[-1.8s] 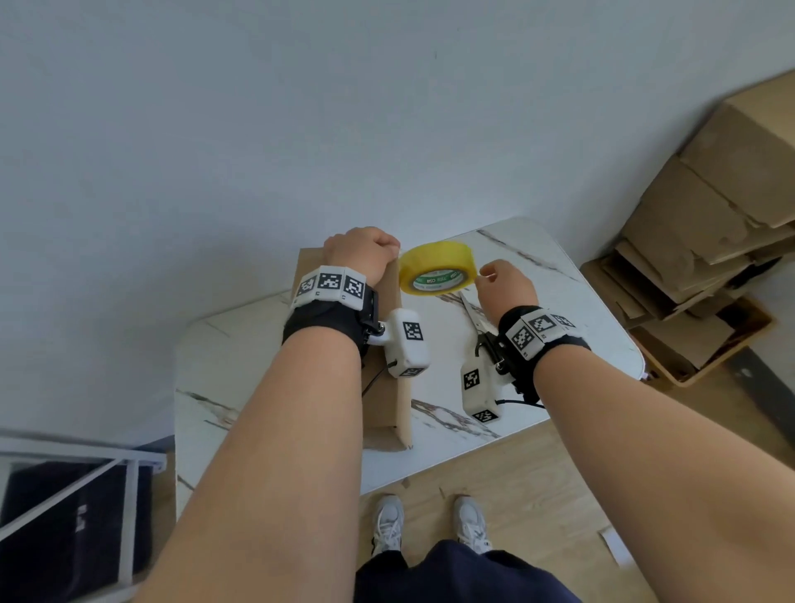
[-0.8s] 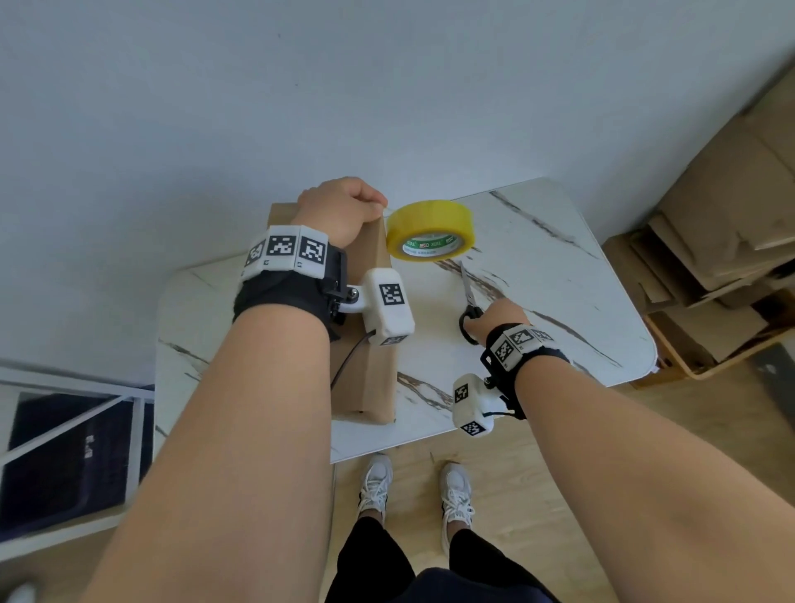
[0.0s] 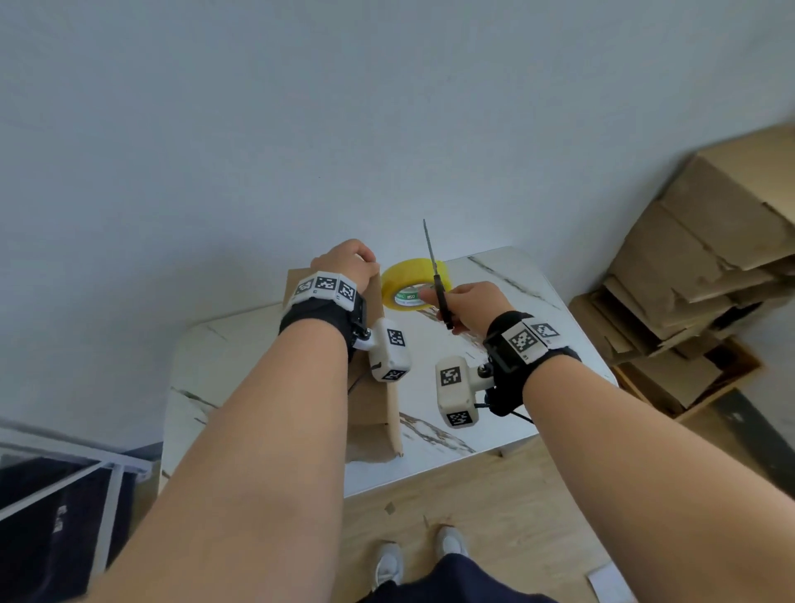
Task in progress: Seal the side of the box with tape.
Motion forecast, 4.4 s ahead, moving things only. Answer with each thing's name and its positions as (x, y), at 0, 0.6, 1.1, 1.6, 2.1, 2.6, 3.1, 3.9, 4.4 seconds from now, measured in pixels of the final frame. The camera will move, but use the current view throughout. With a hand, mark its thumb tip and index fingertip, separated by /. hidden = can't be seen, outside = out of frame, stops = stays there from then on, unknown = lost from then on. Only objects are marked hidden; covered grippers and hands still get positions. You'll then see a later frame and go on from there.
yellow roll of packing tape: (414, 283) (414, 283) (414, 283) (414, 283) (421, 278) (420, 283) (415, 269) (418, 266) (446, 271)
black-handled scissors: (439, 283) (426, 322) (413, 320) (413, 309) (421, 310) (422, 314) (460, 346) (470, 357) (468, 393)
left hand: (374, 264)/(373, 265) (371, 265)/(369, 266) (371, 267)/(370, 265) (365, 260)/(374, 246) (409, 283)/(405, 264) (412, 288)/(407, 274) (408, 269)/(406, 258) (414, 271)/(410, 251) (431, 273)/(437, 249)
right hand: (420, 291)/(437, 312) (412, 323)/(421, 352) (405, 305)/(414, 350) (401, 298)/(416, 327) (406, 297)/(417, 322) (407, 309)/(426, 328) (448, 353)/(471, 365) (476, 360)/(477, 365) (457, 292)/(463, 266)

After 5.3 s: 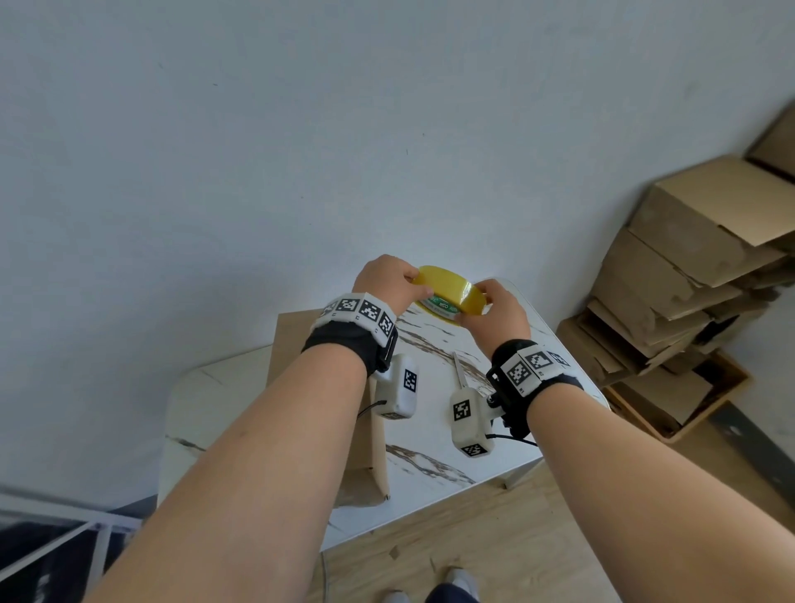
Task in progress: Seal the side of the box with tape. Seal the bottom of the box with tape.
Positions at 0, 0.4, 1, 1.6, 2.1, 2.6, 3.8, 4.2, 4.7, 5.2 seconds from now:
brown cardboard box: (360, 425) (360, 425) (339, 421) (335, 399) (334, 394) (325, 397) (323, 405) (323, 382) (310, 334) (306, 335)
yellow roll of packing tape: (447, 293) (455, 315) (450, 379) (432, 406) stops
left hand: (432, 287)/(417, 272) (419, 291)/(418, 293) (344, 308)/(355, 313) (340, 323)/(346, 305) (346, 322)/(352, 305) (344, 322)/(349, 304) (295, 333)/(301, 303) (269, 337)/(255, 351) (257, 331)/(228, 345) (301, 314)/(308, 291)
right hand: (458, 314)/(468, 292) (457, 329)/(473, 315) (465, 390)/(458, 389) (407, 319)/(407, 328) (379, 319)/(378, 314) (370, 317)/(371, 306) (337, 355)/(366, 359) (341, 346)/(374, 357) (375, 321)/(385, 315) (415, 321)/(416, 303)

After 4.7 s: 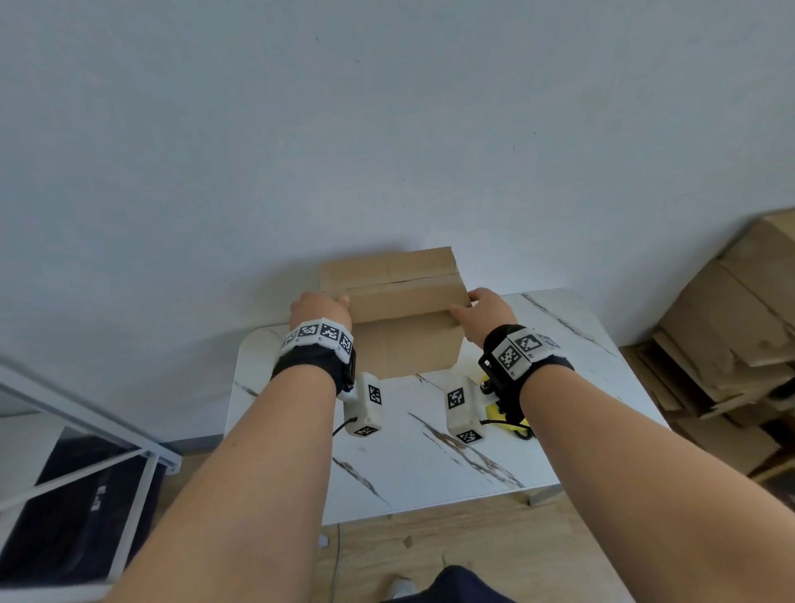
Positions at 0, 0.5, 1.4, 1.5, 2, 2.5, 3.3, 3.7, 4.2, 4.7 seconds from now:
yellow roll of packing tape: (499, 408) (499, 408) (527, 387) (528, 386) (541, 343) (574, 308) (574, 281) (568, 275) (581, 271) (579, 271)
left hand: (345, 299)/(315, 308) (395, 289)/(402, 269) (449, 384)/(462, 381) (449, 382)/(462, 379) (487, 341)/(495, 344) (548, 297)/(537, 289) (547, 275)/(550, 248) (534, 261)/(527, 234) (545, 266)/(551, 230) (537, 258)/(532, 229)
right hand: (457, 309)/(465, 306) (495, 316)/(496, 299) (530, 419)/(511, 415) (531, 417)/(513, 414) (542, 356)/(532, 348) (563, 313)/(552, 300) (560, 281)/(545, 279) (560, 294)/(537, 273) (560, 274)/(550, 271) (563, 287)/(545, 271)

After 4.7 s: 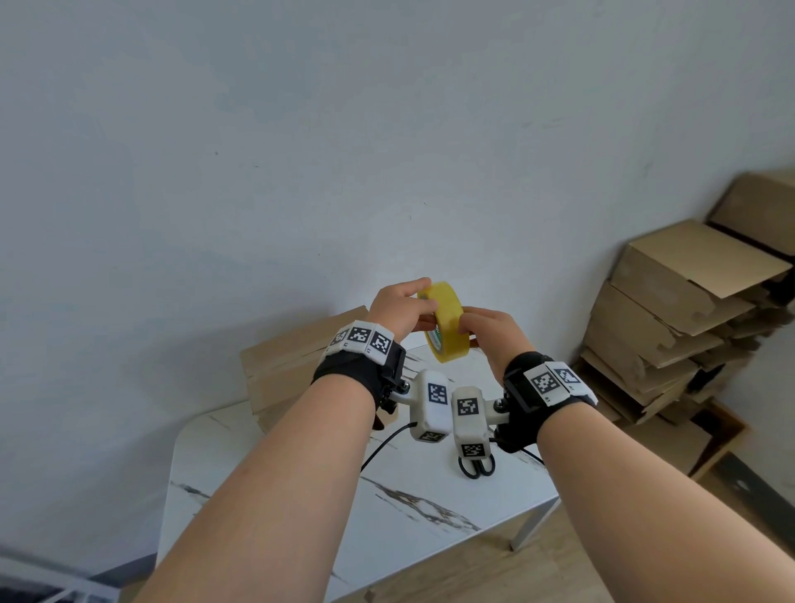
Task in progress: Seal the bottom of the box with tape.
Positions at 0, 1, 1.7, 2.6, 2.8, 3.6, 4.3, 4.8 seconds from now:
yellow roll of packing tape: (446, 321) (448, 325) (455, 319) (452, 320) (452, 320) (453, 325) (449, 323) (461, 338)
left hand: (435, 309)/(430, 284) (442, 304)/(436, 282) (450, 307)/(442, 277) (450, 310)/(443, 278) (442, 308)/(432, 281) (452, 310)/(444, 282) (426, 291)/(426, 283) (442, 307)/(444, 306)
right hand: (460, 331)/(442, 320) (458, 322)/(460, 325) (465, 316)/(467, 320) (462, 321)/(464, 322) (464, 327)/(456, 328) (471, 335)/(457, 327) (466, 336)/(452, 329) (460, 337)/(447, 330)

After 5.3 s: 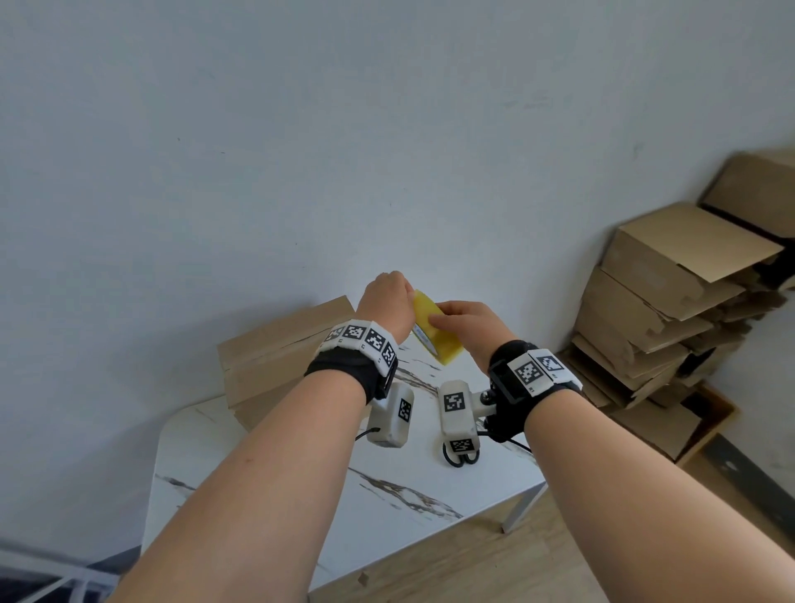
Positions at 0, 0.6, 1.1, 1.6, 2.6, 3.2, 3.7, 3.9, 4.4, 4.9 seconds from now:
brown cardboard box: (280, 354) (280, 354) (280, 354) (327, 367) (334, 401) stops
yellow roll of packing tape: (435, 327) (443, 365) (427, 366) (417, 370) (424, 355) (425, 358) (418, 343) (427, 360) (431, 369) (421, 368)
left hand: (402, 289)/(407, 292) (397, 321)/(406, 320) (374, 307)/(385, 310) (351, 368)/(330, 306) (394, 323)/(387, 313) (386, 302)/(394, 315) (366, 299)/(363, 311) (363, 288)/(360, 301) (341, 281)/(329, 291) (325, 284)/(313, 294)
right hand: (430, 320)/(422, 315) (427, 327)/(418, 314) (409, 323)/(409, 330) (408, 334)/(407, 344) (408, 315)/(411, 325) (410, 309)/(431, 337) (402, 308)/(419, 327) (399, 319)/(426, 346) (404, 329)/(428, 354) (401, 334)/(425, 349)

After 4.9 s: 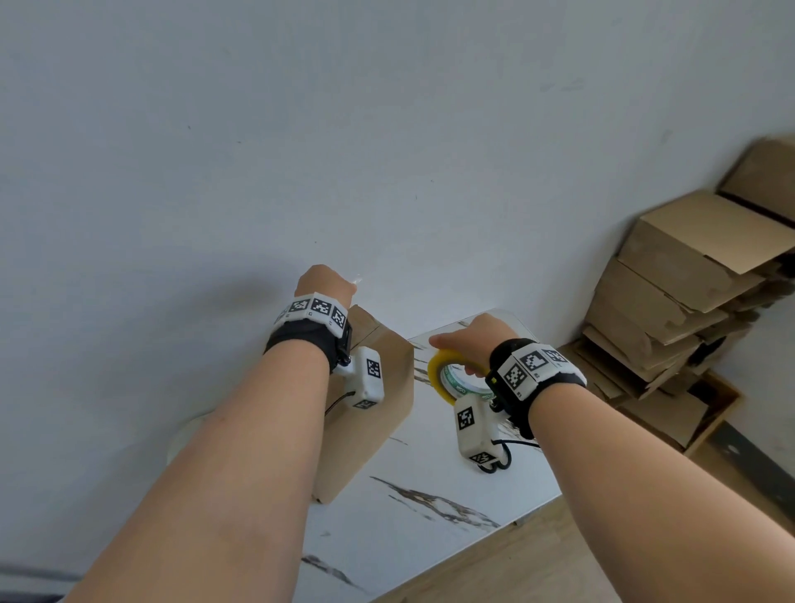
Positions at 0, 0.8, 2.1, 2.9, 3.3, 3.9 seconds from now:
brown cardboard box: (350, 408) (350, 408) (355, 403) (352, 412) (349, 417) (356, 425)
yellow roll of packing tape: (458, 377) (440, 383) (439, 383) (437, 387) (433, 389) (443, 375)
left hand: (347, 286)/(336, 298) (352, 302)/(335, 313) (353, 312)/(367, 311) (385, 331)/(395, 330) (384, 327)/(398, 332) (401, 334)/(406, 337)
right hand: (436, 340)/(462, 356) (416, 346)/(442, 364) (413, 349)/(439, 368) (411, 350)/(438, 369) (414, 351)/(434, 375) (436, 343)/(444, 360)

